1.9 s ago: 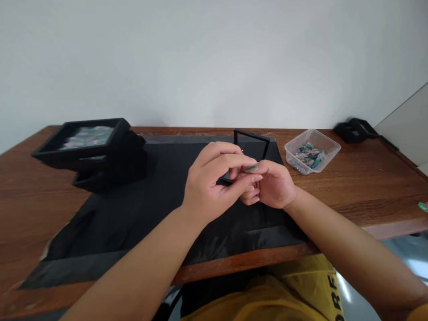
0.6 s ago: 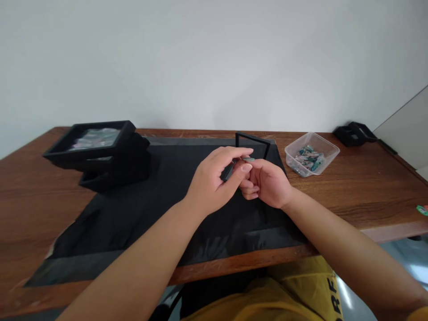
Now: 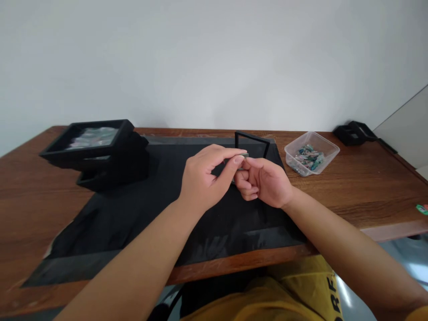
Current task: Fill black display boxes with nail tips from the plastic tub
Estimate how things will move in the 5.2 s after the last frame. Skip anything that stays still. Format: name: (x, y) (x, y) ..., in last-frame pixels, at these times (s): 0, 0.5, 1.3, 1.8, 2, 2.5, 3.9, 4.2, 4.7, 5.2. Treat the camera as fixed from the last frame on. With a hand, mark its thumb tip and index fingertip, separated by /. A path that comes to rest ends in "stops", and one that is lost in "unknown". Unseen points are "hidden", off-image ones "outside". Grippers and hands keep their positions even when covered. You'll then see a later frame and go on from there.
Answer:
green nail tip: (245, 156) (233, 153) hidden hidden hidden hidden (247, 169) stops
left hand: (238, 155)/(246, 154) (230, 152)/(232, 150) (239, 166)/(241, 168) (235, 164)/(240, 155) (234, 164)/(239, 155) (236, 163)/(240, 154) (240, 182)/(231, 174) (244, 181)/(238, 170) (244, 176)/(242, 165) (250, 176)/(248, 166)
right hand: (240, 157)/(239, 174) (266, 150)/(268, 146) (279, 135)/(281, 131) (305, 120)/(308, 115) (299, 128)/(303, 129) (304, 152)/(305, 142) (304, 152)/(303, 148) (305, 143)/(306, 140) (314, 152)/(307, 143) (311, 164)/(302, 161)

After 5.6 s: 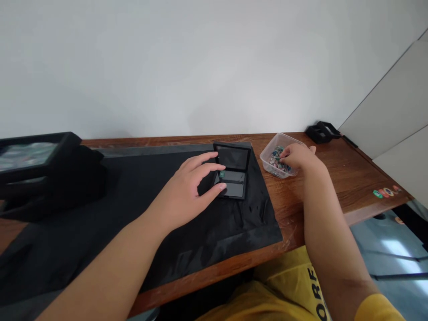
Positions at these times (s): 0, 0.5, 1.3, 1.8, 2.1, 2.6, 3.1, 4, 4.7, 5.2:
green nail tip: hidden (279, 135) (224, 166) (217, 170) (215, 170) (215, 172) (216, 171) (219, 177) (218, 173) (220, 184)
left hand: (224, 181)/(223, 170) (222, 181)/(225, 173) (223, 177)/(221, 160) (222, 172)/(217, 167) (221, 172)/(218, 164) (222, 173)/(220, 165) (220, 171)/(216, 175) (224, 177)/(219, 183) (212, 176)/(215, 171) (216, 179)/(224, 183)
right hand: (283, 161)/(280, 162) (276, 138)/(281, 143) (227, 170)/(234, 175) (216, 173)/(225, 179) (214, 172)/(225, 178) (213, 172)/(225, 178) (215, 166)/(233, 176) (211, 169)/(232, 180) (215, 164)/(231, 176) (211, 178)/(227, 182)

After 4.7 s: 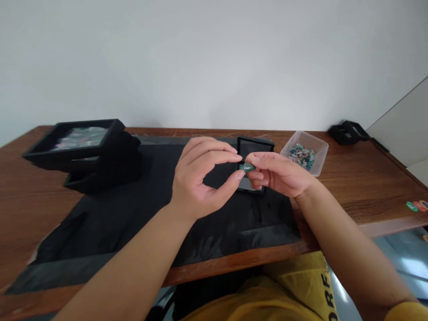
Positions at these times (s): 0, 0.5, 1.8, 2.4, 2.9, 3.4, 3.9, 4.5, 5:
green nail tip: (246, 167) (246, 177) (241, 175) (222, 163) (230, 166) (235, 170) (237, 175) (235, 169) (237, 168)
left hand: (238, 169)/(244, 164) (241, 172)/(251, 177) (237, 176)/(241, 186) (228, 155)/(216, 162) (232, 160)/(225, 166) (238, 169)/(232, 170) (244, 175)/(237, 169) (241, 171)/(234, 159) (237, 169)/(234, 156)
right hand: (247, 157)/(256, 171) (241, 171)/(251, 177) (241, 165)/(245, 177) (236, 170)/(243, 176) (235, 176)/(237, 167) (234, 174)/(238, 170) (235, 182)/(237, 173) (231, 176)/(236, 169) (234, 174)/(233, 167)

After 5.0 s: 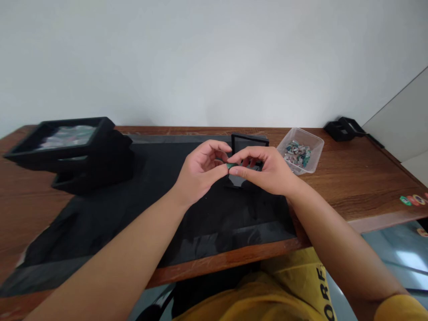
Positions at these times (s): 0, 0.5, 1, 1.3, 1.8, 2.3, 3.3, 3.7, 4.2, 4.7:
green nail tip: (231, 166) (233, 166) (252, 204) (251, 204) (243, 183) (237, 167) (238, 159) (234, 153) (237, 159) (236, 158)
left hand: (231, 166)/(228, 153) (233, 166)/(229, 153) (231, 162)/(228, 154) (230, 161)/(225, 157) (230, 162)/(226, 158) (236, 172)/(236, 167) (238, 164)/(240, 156) (224, 151)/(229, 149) (230, 154)/(233, 156) (231, 154)/(233, 150)
right hand: (226, 171)/(226, 165) (229, 174)/(228, 164) (238, 175)/(237, 167) (253, 210)/(252, 199) (249, 185)/(250, 185) (242, 169)/(242, 168) (236, 151)/(241, 156) (239, 150)/(239, 160) (232, 147)/(237, 167) (236, 156)/(241, 165)

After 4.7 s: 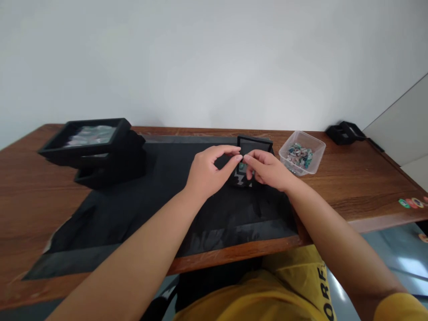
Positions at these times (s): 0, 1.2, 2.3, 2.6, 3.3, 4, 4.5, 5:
green nail tip: (243, 158) (249, 168) hidden hidden (255, 169) (247, 167) stops
left hand: (238, 155)/(240, 151) (238, 168)/(234, 163) (238, 172)/(235, 163) (237, 172)/(235, 163) (238, 172)/(234, 163) (238, 171)/(237, 165) (239, 171)/(235, 163) (237, 170)/(234, 163)
right hand: (242, 156)/(246, 165) (252, 165)/(256, 174) (256, 168)/(261, 179) (258, 168)/(263, 176) (254, 174)/(258, 169) (249, 171)/(252, 169) (300, 146)/(305, 149) (299, 151)/(300, 152)

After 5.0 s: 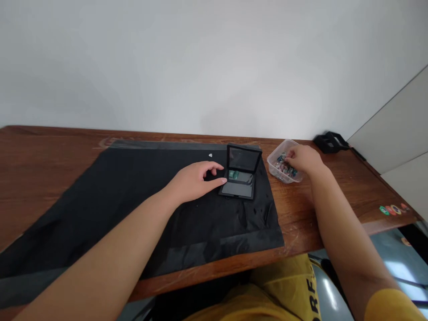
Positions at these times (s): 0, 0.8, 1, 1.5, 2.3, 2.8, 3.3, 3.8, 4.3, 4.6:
dark green nail tip: hidden hidden hidden (264, 177) (246, 183) (244, 178) (240, 182) (241, 176) stops
pale glittery nail tip: hidden hidden hidden hidden hidden (240, 178) (236, 174) (230, 169) (232, 205) (232, 205)
left hand: (225, 178)/(223, 171) (224, 177)/(222, 171) (224, 176)/(223, 172) (246, 184)/(242, 162) (245, 185)/(248, 184) (239, 178)/(242, 178) (235, 173)/(238, 171) (228, 168)/(230, 167) stops
right hand: (288, 159)/(289, 160) (290, 157)/(290, 157) (287, 153)/(286, 155) (263, 181)/(264, 183) (243, 188)/(247, 188) (246, 177)/(247, 181) (242, 182)/(243, 184) (244, 176)/(244, 178) (247, 173)/(242, 170) (250, 173)/(241, 166)

